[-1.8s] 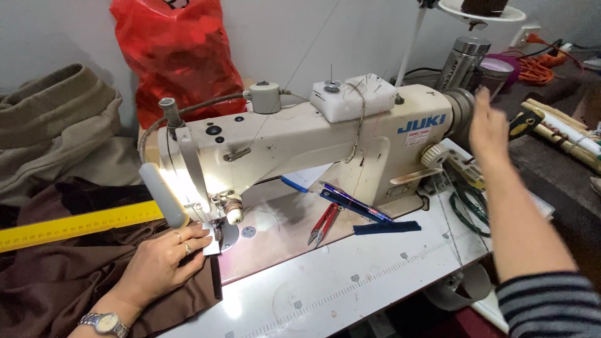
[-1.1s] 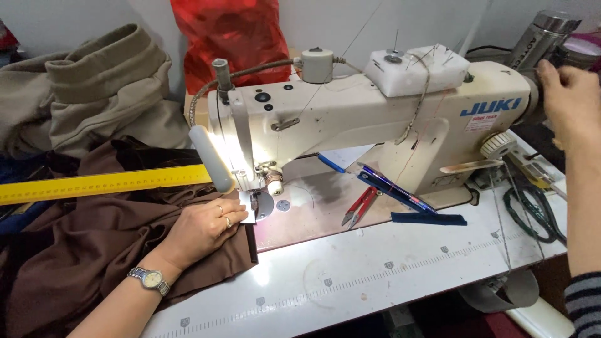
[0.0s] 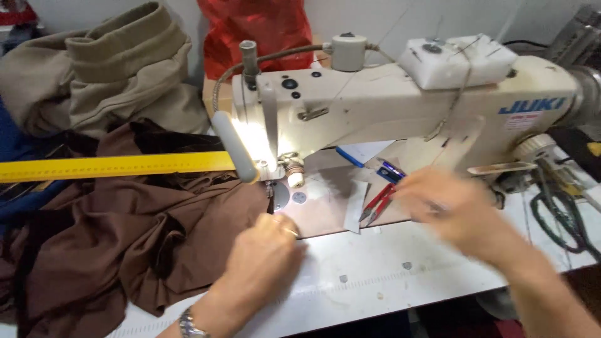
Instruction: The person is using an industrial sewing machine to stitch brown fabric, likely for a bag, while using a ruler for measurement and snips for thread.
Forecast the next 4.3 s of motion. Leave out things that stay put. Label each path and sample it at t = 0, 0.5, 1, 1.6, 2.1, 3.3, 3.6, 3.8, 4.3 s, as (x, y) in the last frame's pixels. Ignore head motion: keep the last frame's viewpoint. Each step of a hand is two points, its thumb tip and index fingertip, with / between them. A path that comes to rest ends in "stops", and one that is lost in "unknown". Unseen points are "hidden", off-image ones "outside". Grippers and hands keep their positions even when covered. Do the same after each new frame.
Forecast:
brown fabric garment: (141, 235) (116, 240) (109, 244) (110, 245) (138, 239) (163, 240) (161, 241) (161, 240) (177, 237)
red thread snips: (377, 204) (386, 186) (268, 238) (284, 203) (300, 221) (347, 231) (338, 233) (351, 226) (373, 219)
left hand: (306, 248)/(289, 234) (239, 215)/(243, 223) (204, 266)/(245, 241) (201, 267)/(238, 244) (241, 301)/(266, 277) (314, 214)/(312, 227) (315, 214)/(312, 227) (315, 215)/(312, 228) (319, 220)/(317, 232)
right hand: (405, 206)/(398, 200) (399, 200)/(389, 195) (267, 220)/(281, 253) (270, 217)/(268, 213) (299, 235)/(292, 231) (328, 227)/(332, 240) (320, 232)/(327, 243) (329, 228)/(329, 231) (359, 225)/(361, 228)

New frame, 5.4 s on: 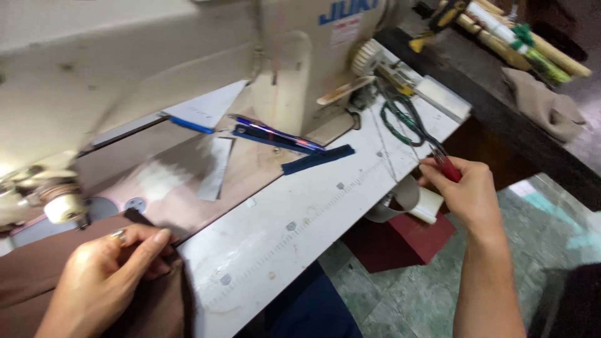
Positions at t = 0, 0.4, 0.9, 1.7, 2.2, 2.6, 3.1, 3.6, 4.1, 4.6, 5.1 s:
brown fabric garment: (38, 277) outside outside outside outside outside outside outside outside outside outside
red thread snips: (445, 165) (227, 202) (232, 188) (241, 164) stops
left hand: (164, 238)/(174, 251) (175, 268)/(178, 255) (35, 240)/(38, 232) (104, 271)/(96, 272) (51, 274)/(40, 260) (37, 231)/(10, 218) (89, 293)/(63, 248) (123, 320)/(86, 271) outside outside outside
right hand: (420, 166)/(422, 169) (217, 218)/(213, 201) (82, 264)/(75, 267) (101, 227)/(106, 224) (166, 177)/(138, 175) (133, 268)/(121, 267) (153, 205)/(146, 201) (176, 233)/(140, 235) (180, 239)/(147, 220) (148, 281)/(124, 235) (145, 300)/(120, 239)

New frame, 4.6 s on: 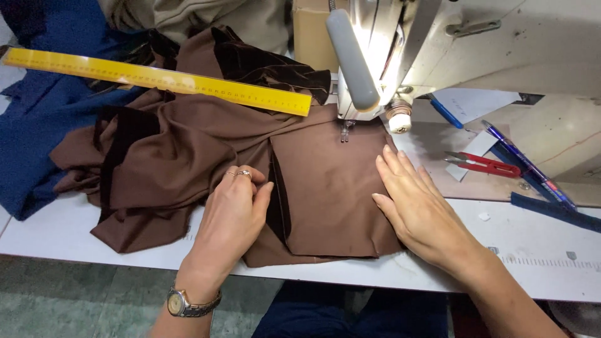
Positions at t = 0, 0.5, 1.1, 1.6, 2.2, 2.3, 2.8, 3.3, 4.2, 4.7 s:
brown fabric garment: (225, 146) (244, 135) (238, 136) (218, 132) (191, 144) (193, 144) (195, 146) (219, 147) (218, 167) (223, 165)
left hand: (267, 187)/(260, 193) (279, 183)/(270, 179) (282, 169)/(274, 155) (285, 175)/(288, 149) (262, 139)/(257, 146) (271, 141)/(264, 142) (273, 145)/(272, 133) (257, 190)/(256, 169) (273, 231)/(270, 241) (283, 243)/(271, 241)
right hand: (376, 200)/(377, 160) (365, 210)/(372, 161) (367, 200)/(371, 155) (343, 210)/(351, 159) stops

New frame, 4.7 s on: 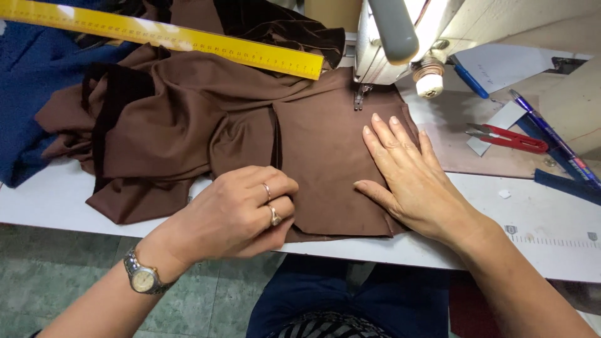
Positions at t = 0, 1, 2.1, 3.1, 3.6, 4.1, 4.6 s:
brown fabric garment: (230, 127) (241, 106) (261, 115) stops
yellow ruler: (150, 32) (150, 32) (150, 32) (160, 38) (192, 108) (230, 201) (243, 217)
left hand: (294, 218)/(280, 215) (321, 213)/(304, 136) (336, 215)/(316, 144) (164, 60)/(177, 22) (176, 120)/(208, 70) (259, 225)/(276, 165) (288, 235)/(303, 182)
right hand: (359, 183)/(365, 131) (387, 205)/(403, 144) (399, 204)/(420, 145) (437, 201)/(443, 165) (465, 205)/(430, 187) (481, 210)/(452, 195) (490, 213)/(462, 205)

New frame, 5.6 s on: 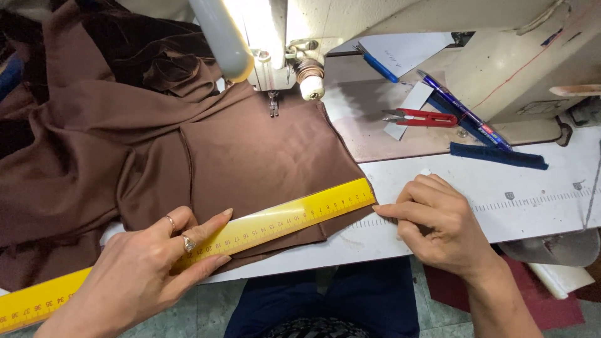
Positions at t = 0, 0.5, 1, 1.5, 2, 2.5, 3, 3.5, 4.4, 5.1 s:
brown fabric garment: (164, 146) (164, 146) (164, 146) (164, 146) (151, 152) (153, 153) (159, 151) stops
yellow ruler: (169, 255) (151, 270) (148, 278) (150, 277) (137, 277) (143, 282) (158, 273) (161, 273) (163, 272) (157, 274)
left hand: (218, 260)/(227, 206) (222, 263)/(232, 218) (220, 270)/(232, 222) (222, 269)/(231, 219) (194, 270)/(205, 214) (216, 272)/(227, 221) (224, 268)/(232, 220) stops
right hand: (403, 211)/(376, 211) (401, 209)/(377, 209) (404, 210)/(378, 207) (364, 243)/(346, 230) (344, 246)/(324, 241) (366, 232)/(349, 230) (408, 206)/(382, 204) stops

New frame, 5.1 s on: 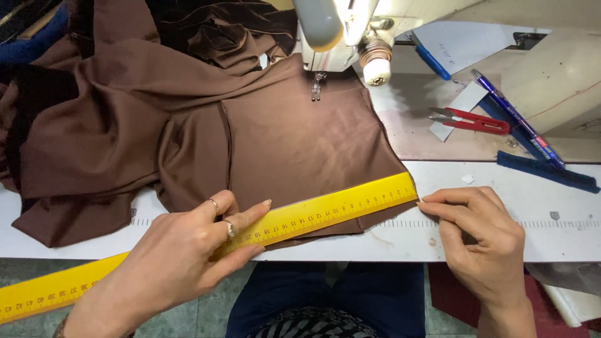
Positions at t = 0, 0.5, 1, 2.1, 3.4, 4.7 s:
yellow ruler: (193, 246) (166, 222) (160, 228) (205, 240) (198, 249) (22, 111)
left hand: (256, 248)/(267, 198) (207, 219)/(207, 163) (205, 224)/(209, 170) (241, 249)/(258, 199) (260, 249)/(269, 204) (47, 135)/(69, 72)
right hand: (449, 211)/(422, 206) (437, 214)/(408, 211) (371, 239)/(346, 223) (445, 211)/(422, 203) (445, 208)/(421, 205) (444, 210)/(416, 209)

